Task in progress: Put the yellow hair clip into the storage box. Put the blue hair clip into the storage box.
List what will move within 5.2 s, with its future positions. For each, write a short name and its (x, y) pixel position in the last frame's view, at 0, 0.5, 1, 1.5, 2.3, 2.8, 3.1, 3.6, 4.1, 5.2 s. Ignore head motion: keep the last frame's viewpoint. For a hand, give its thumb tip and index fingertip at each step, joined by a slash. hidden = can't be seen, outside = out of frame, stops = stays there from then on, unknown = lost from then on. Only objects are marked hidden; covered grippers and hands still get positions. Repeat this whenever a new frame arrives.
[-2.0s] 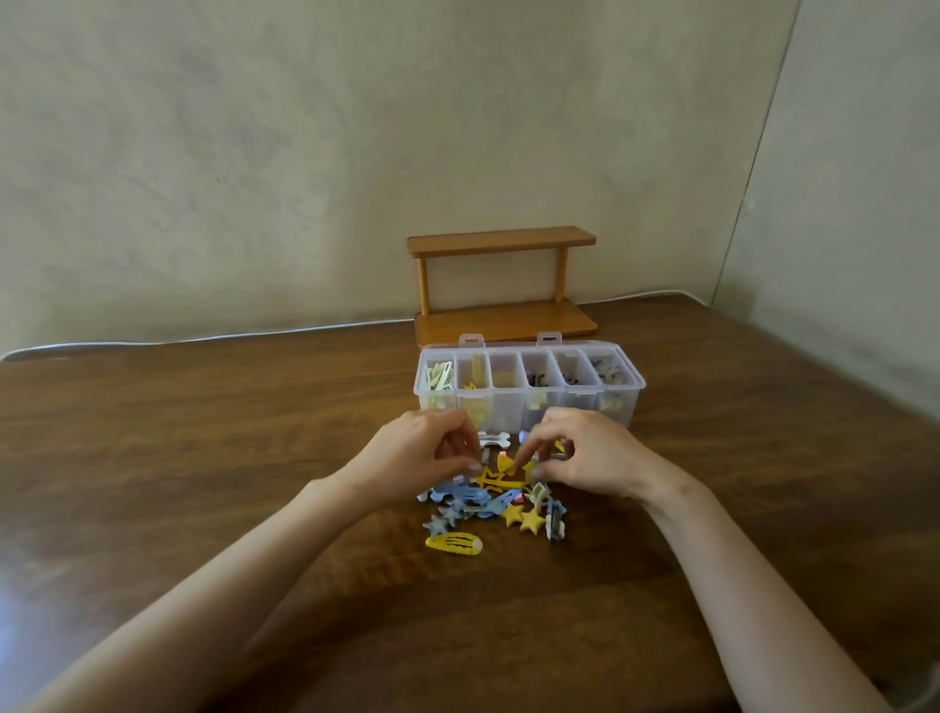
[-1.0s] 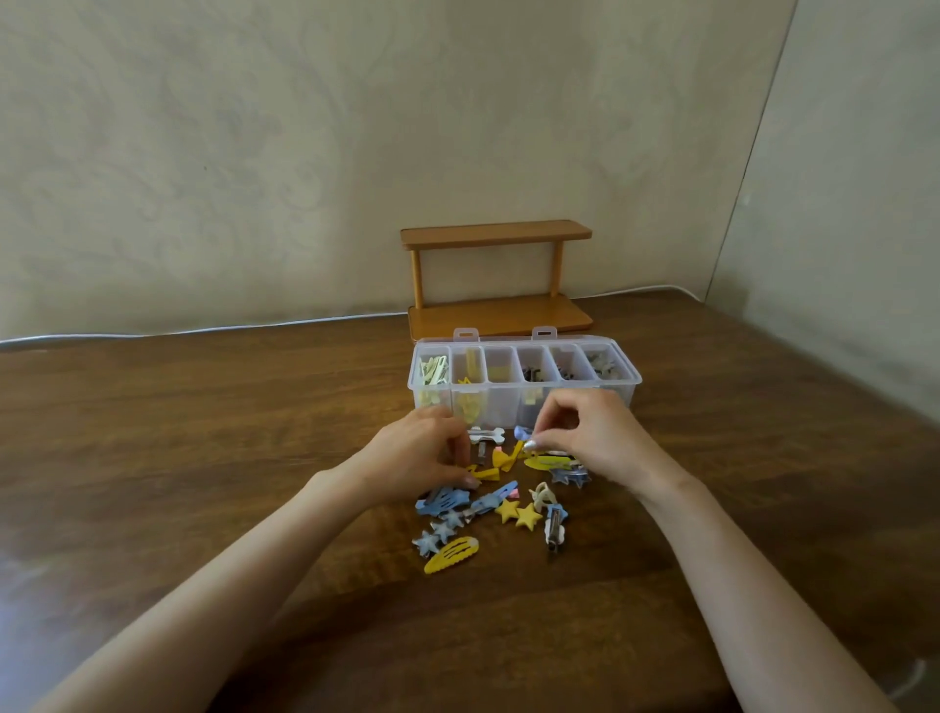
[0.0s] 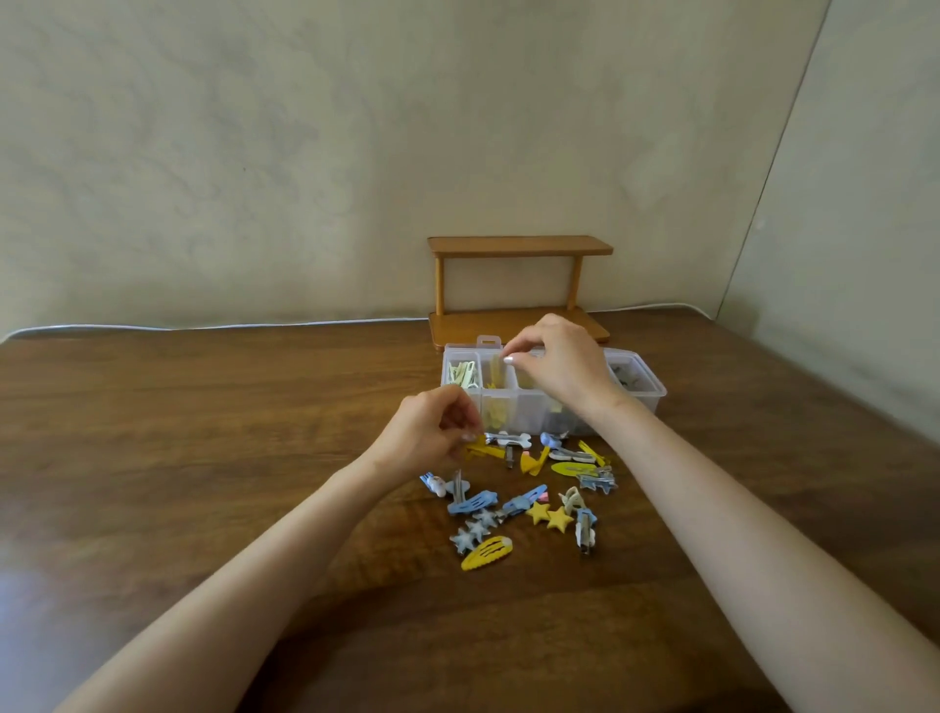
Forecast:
yellow hair clip with ornament: (486, 450) (495, 421) (512, 367) hidden hidden hidden hidden hidden hidden hidden
blue snap hair clip: (473, 503) (473, 503) (473, 503) (473, 503) (474, 505) (488, 459) (524, 371) hidden hidden hidden
blue hair clip with pale ornament: (433, 484) (433, 484) (433, 484) (433, 484) (434, 478) (460, 467) (455, 471) (470, 447) (483, 423) hidden
left hand: (467, 434)/(475, 426) (478, 411)/(474, 397) (476, 408)/(471, 395) (462, 416)/(462, 411) (424, 481)/(430, 467) (451, 469)/(447, 464) (460, 471)/(453, 464) (465, 449)/(457, 441) (469, 417)/(472, 410) (485, 484)/(480, 469)
right hand: (507, 351)/(503, 353) (506, 425)/(507, 417) (528, 365)/(531, 367) (503, 359)/(512, 357) (476, 496)/(475, 484) (502, 456)/(506, 453) (535, 361)/(525, 354) (508, 349)/(500, 345) (499, 415)/(495, 411) (528, 463)/(520, 459)

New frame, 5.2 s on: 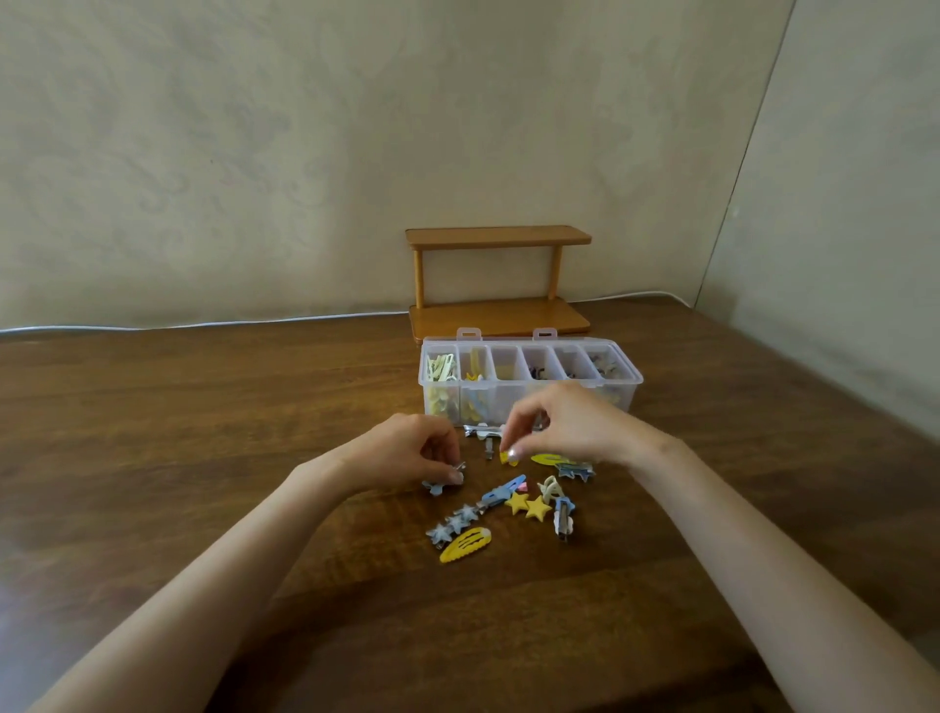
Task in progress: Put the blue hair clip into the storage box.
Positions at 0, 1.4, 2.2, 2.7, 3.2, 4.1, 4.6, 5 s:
long light blue hair clip: (504, 490) (501, 408) hidden hidden hidden hidden hidden hidden
lemon yellow oval hair clip: (552, 459) (552, 459) (552, 459) (551, 458) (535, 434) (479, 374) stops
blue bone hair clip: (439, 482) (444, 465) (444, 465) (453, 467) (459, 462) (468, 466) stops
left hand: (464, 476)/(460, 461) (462, 406)/(455, 422) (456, 452)/(455, 440) (469, 453)/(464, 439) (460, 435)/(461, 429) (460, 429)/(460, 427) (469, 437)/(471, 431) (472, 446)/(487, 424)
right hand: (506, 454)/(499, 451) (502, 396)/(494, 384) (514, 354)/(502, 352) (555, 461)/(544, 445) (541, 440)/(543, 430) (513, 335)/(510, 331) (572, 448)/(580, 435) (569, 430)/(571, 427)

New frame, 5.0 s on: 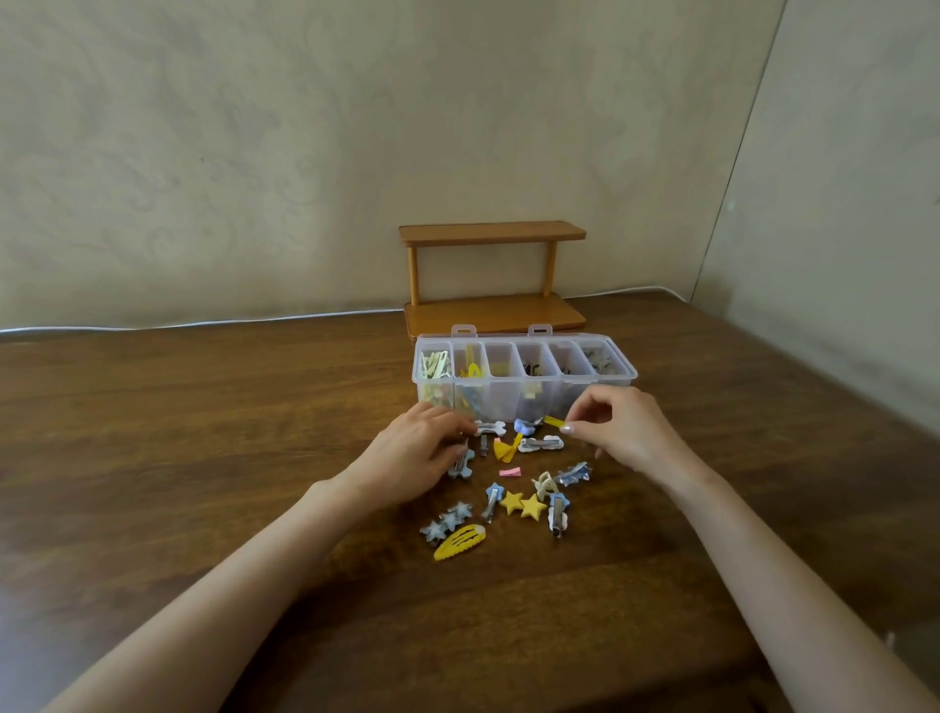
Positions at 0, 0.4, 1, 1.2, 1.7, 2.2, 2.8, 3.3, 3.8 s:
white bone hair clip: (488, 428) (481, 431) (474, 431) (469, 429) (496, 345) hidden hidden hidden hidden
white hair clip with metal back: (540, 444) (540, 444) (537, 445) (537, 452) (552, 445) (566, 415) (512, 353) hidden hidden
blue bone hair clip: (461, 463) (461, 463) (461, 463) (461, 463) (461, 463) (461, 463) (467, 463) (468, 438) (473, 408)
left hand: (466, 443)/(481, 421) (461, 432)/(469, 428) (469, 439)/(462, 421) (467, 431)/(464, 420) (500, 339)/(493, 333) (476, 396)/(471, 388) (478, 474)/(470, 447) (473, 449)/(465, 429) (483, 419)/(470, 406)
right hand: (563, 426)/(565, 423) (569, 423)/(558, 413) (532, 450)/(531, 435) (528, 456)/(533, 443) (539, 452)/(518, 428) (553, 415)/(553, 401) (515, 339)/(514, 327) (536, 411)/(527, 409) (523, 442)/(517, 434)

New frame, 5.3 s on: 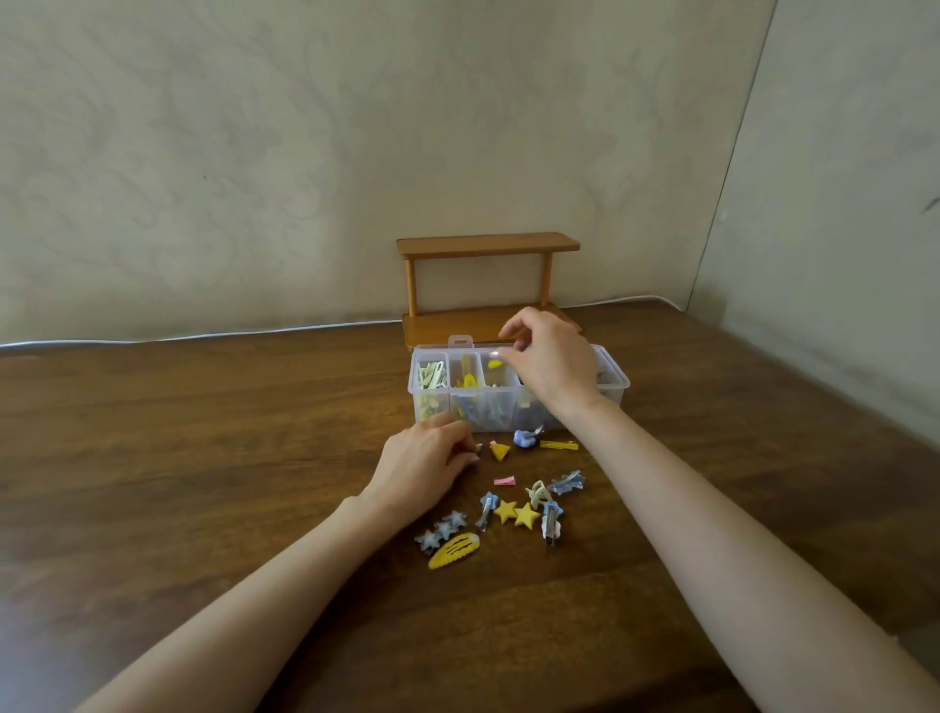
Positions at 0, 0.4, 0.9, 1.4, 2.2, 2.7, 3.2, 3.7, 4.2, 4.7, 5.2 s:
small gray-blue hair clip: (479, 448) (477, 447) (481, 395) (486, 365) hidden hidden hidden hidden hidden hidden hidden
blue flower hair clip: (524, 438) (524, 438) (523, 440) (521, 429) (514, 363) hidden hidden hidden hidden hidden hidden
yellow triangle hair clip: (499, 450) (499, 450) (499, 450) (499, 450) (488, 455) (488, 457) (487, 454) (493, 386) (493, 384) hidden hidden
small pink hair clip: (504, 481) (504, 481) (504, 481) (504, 481) (504, 481) (504, 481) (503, 480) (516, 451) (516, 440) (521, 401) (499, 380)
left hand: (479, 451)/(478, 443) (481, 444)/(475, 440) (479, 398)/(472, 401) (485, 362)/(482, 360) (492, 458)/(493, 438) (490, 456)/(487, 440) (482, 454)/(480, 440) (487, 395)/(476, 386) (481, 367)/(468, 363) (463, 429)/(462, 421) (461, 435)/(466, 425)
right hand: (499, 344)/(504, 331) (525, 414)/(526, 406) (530, 442)/(532, 434) (527, 433)/(532, 429) (524, 368)/(529, 368) (503, 389)/(507, 389) (495, 481)/(503, 468) (509, 449)/(518, 443) (511, 440)/(519, 431) (527, 395)/(526, 393) (506, 340)/(505, 340)

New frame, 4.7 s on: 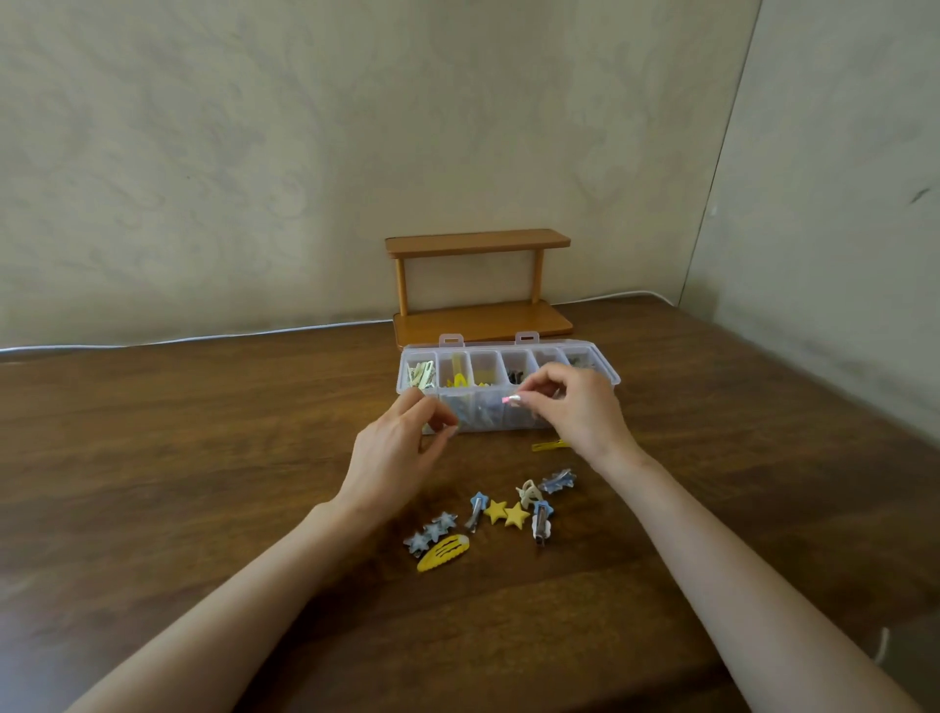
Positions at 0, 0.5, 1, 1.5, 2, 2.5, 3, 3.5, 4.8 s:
small pink hair clip: (511, 400) (489, 379) stops
blue single-star hair clip: (477, 509) (477, 509) (476, 512) (477, 468) (482, 348) hidden hidden hidden hidden
yellow double-star hair clip: (507, 513) (507, 513) (507, 513) (507, 513) (507, 513) (507, 513) (510, 517) (481, 375) hidden
left hand: (452, 429)/(452, 421) (450, 435)/(456, 425) (488, 496)/(488, 481) (477, 457)/(472, 448) (483, 333)/(473, 334) (490, 396)/(482, 386) (523, 535)/(513, 502) (483, 385)/(490, 351) (532, 482)/(522, 467)
right hand: (516, 393)/(516, 392) (495, 339)/(495, 338) (506, 420)/(504, 423) (504, 424)/(501, 426) (512, 420)/(509, 419) (513, 420)/(511, 418) (514, 421)/(512, 426) (516, 420)/(512, 420) (524, 419)/(521, 422)

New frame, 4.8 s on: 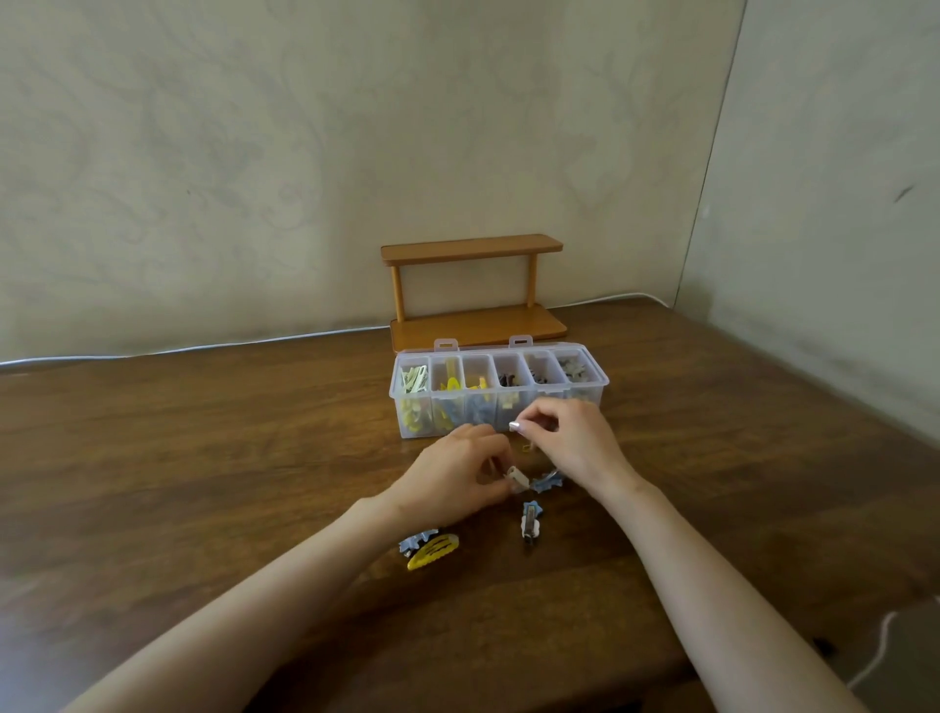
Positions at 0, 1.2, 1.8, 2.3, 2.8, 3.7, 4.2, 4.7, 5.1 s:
thin yellow alligator clip: hidden (540, 446) (540, 446) (505, 438) (476, 359) hidden hidden hidden hidden
cream openwork hair clip: (517, 479) (562, 372) hidden hidden hidden hidden hidden hidden hidden
blue multi-star hair clip: (546, 481) (546, 481) (546, 481) (546, 481) (545, 480) (544, 479) (518, 449) (465, 352) (474, 381)
white and blue alligator clip: (530, 522) (530, 522) (530, 522) (530, 522) (530, 522) (530, 522) (530, 522) (530, 522) (517, 496)
left hand: (521, 482)/(512, 467) (454, 435)/(458, 433) (466, 452)/(470, 450) (491, 450)/(488, 425) (468, 352)/(457, 356) (516, 467)/(508, 450) (509, 447)/(503, 442) (455, 338)/(450, 345) (462, 349)/(456, 357)
right hand: (514, 421)/(512, 423) (569, 373)/(569, 367) (552, 411)/(547, 410) (522, 446)/(521, 438) (540, 424)/(536, 418) (540, 493)/(529, 473) (524, 457)/(520, 441) (532, 511)/(504, 493) (521, 493)/(516, 481)

